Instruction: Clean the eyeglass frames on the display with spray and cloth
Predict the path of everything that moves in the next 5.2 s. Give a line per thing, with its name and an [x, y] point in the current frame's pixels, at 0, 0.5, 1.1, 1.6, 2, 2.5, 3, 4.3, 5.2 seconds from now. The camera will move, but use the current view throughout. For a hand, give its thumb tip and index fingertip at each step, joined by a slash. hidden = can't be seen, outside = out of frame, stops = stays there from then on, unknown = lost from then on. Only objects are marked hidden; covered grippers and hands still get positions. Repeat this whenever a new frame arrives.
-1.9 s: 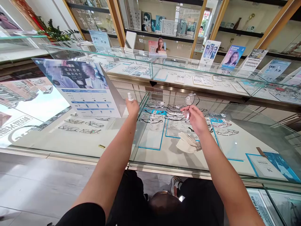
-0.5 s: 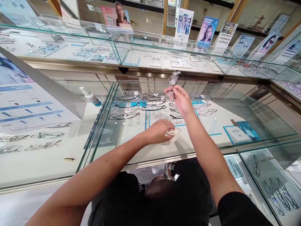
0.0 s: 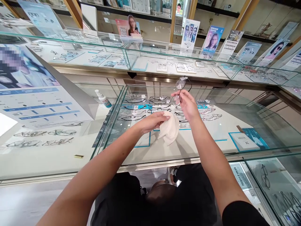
beige cleaning cloth: [169, 129] [162, 110] [157, 104] [154, 99] [155, 100] [155, 100] [153, 99] [156, 103] [154, 103]
thin round-rimmed eyeglasses: [179, 90] [178, 92] [173, 95] [164, 104] [161, 107] [160, 108] [160, 108] [160, 110] [158, 111]
left hand: [171, 118]/[168, 119] [159, 103]/[159, 102] [156, 103]/[155, 97] [148, 104]/[151, 93] [153, 101]/[149, 97] [155, 100]/[152, 95] [157, 101]/[153, 93] [158, 100]/[159, 107] [158, 100]/[158, 106]
right hand: [179, 92]/[177, 95] [178, 94]/[176, 96] [174, 97]/[173, 101] [165, 105]/[163, 109] [162, 108]/[160, 112] [161, 108]/[159, 112] [161, 107]/[159, 112] [159, 110]/[159, 114] [156, 112]/[156, 117]

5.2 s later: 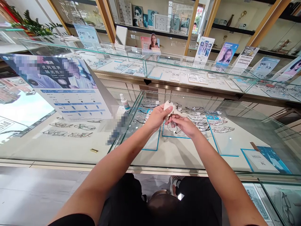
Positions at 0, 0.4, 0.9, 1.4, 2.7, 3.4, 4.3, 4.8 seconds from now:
beige cleaning cloth: [170, 109] [172, 109] [172, 110] [171, 111] [170, 111] [172, 110] [178, 116] [175, 116]
thin round-rimmed eyeglasses: [172, 117] [175, 116] [172, 119] [172, 120] [173, 119] [173, 118] [183, 106] [178, 108]
left hand: [174, 107]/[172, 112] [175, 113]/[174, 111] [175, 109]/[172, 112] [176, 111]/[173, 112] [171, 104]/[172, 113] [175, 109]/[172, 111] [176, 110]/[180, 113] [177, 112]/[181, 111]
right hand: [171, 118]/[170, 122] [176, 115]/[175, 119] [171, 118]/[170, 122] [172, 117]/[170, 121] [173, 117]/[171, 122] [173, 116]/[171, 121] [186, 106]/[181, 109] [179, 110]/[174, 111]

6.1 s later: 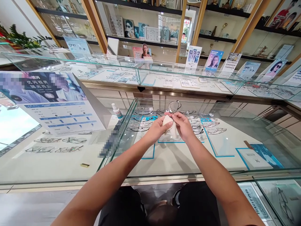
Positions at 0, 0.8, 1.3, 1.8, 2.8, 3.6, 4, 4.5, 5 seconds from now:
beige cleaning cloth: [169, 125] [167, 122] [168, 125] [168, 124] [166, 125] [170, 125] [158, 124] [182, 168] [182, 168]
thin round-rimmed eyeglasses: [173, 113] [171, 113] [172, 113] [172, 114] [171, 114] [174, 112] [184, 107] [178, 110] [177, 123]
left hand: [174, 123]/[174, 120] [171, 118]/[173, 121] [172, 120]/[173, 118] [173, 120]/[174, 117] [169, 118]/[172, 118] [166, 114]/[170, 119] [162, 112]/[159, 122] [187, 152]/[186, 156] [174, 129]/[170, 111]
right hand: [173, 115]/[172, 118] [172, 116]/[172, 119] [171, 116]/[171, 120] [172, 116]/[171, 120] [173, 118]/[171, 119] [175, 115]/[173, 114] [186, 109]/[184, 110] [182, 113]/[181, 115] [179, 125]/[179, 128]

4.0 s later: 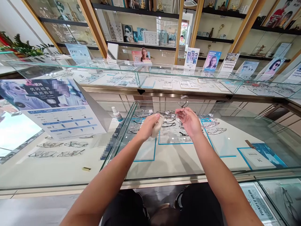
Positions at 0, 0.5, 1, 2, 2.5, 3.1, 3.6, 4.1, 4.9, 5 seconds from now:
beige cleaning cloth: [157, 126] [182, 170] stops
thin round-rimmed eyeglasses: [182, 108] [176, 111] [175, 124] [162, 112] [169, 77] [172, 68] [172, 67] [171, 68] [170, 71] [170, 71]
left hand: [160, 114]/[158, 124] [186, 153]/[185, 157] [173, 130]/[169, 113] [157, 111]/[146, 103] [162, 80]/[139, 59] [161, 81]/[140, 52] [161, 80]/[140, 47] [161, 79]/[144, 59] stops
right hand: [184, 110]/[182, 112] [180, 114]/[179, 116] [177, 126]/[178, 130] [174, 117]/[174, 108] [178, 92]/[193, 65] [184, 83]/[199, 57] [185, 82]/[199, 56] [183, 83]/[196, 61] [179, 85]/[189, 71] [180, 85]/[189, 71]

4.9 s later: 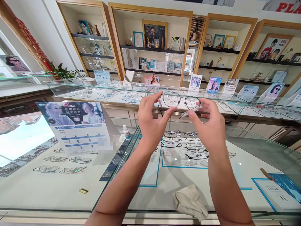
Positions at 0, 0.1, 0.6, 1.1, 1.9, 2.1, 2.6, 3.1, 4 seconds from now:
thin round-rimmed eyeglasses: [182, 101] [182, 101] [183, 101] [184, 101] [183, 100] [183, 100] [183, 100] [183, 100] [169, 132]
left hand: [175, 107]/[164, 92] [175, 106]/[164, 92] [176, 108]/[166, 93] [177, 108]/[165, 95] [177, 108]/[163, 95] [177, 108]/[163, 95] [177, 109]/[164, 95] [176, 108]/[163, 96] [168, 137]/[158, 128]
right hand: [189, 112]/[198, 100] [190, 112]/[198, 100] [192, 112]/[199, 99] [193, 112]/[201, 98] [194, 111]/[201, 94] [193, 112]/[200, 95] [195, 112]/[203, 95] [203, 108]/[210, 94] [192, 132]/[187, 125]

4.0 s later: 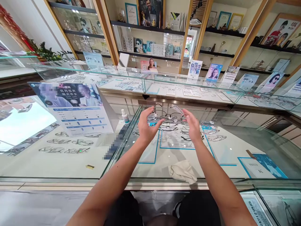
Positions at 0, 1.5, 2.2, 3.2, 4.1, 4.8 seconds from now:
thin round-rimmed eyeglasses: [165, 115] [170, 121] [170, 123] [173, 122] [170, 131] [173, 136]
left hand: [163, 120]/[154, 110] [167, 124]/[161, 113] [169, 126]/[167, 115] [167, 124]/[168, 126] [168, 129]/[168, 131] [169, 135]/[169, 137]
right hand: [186, 115]/[182, 109] [185, 115]/[176, 119] [176, 123]/[176, 125] [173, 122]/[173, 123] [187, 114]/[194, 124] [184, 115]/[193, 125]

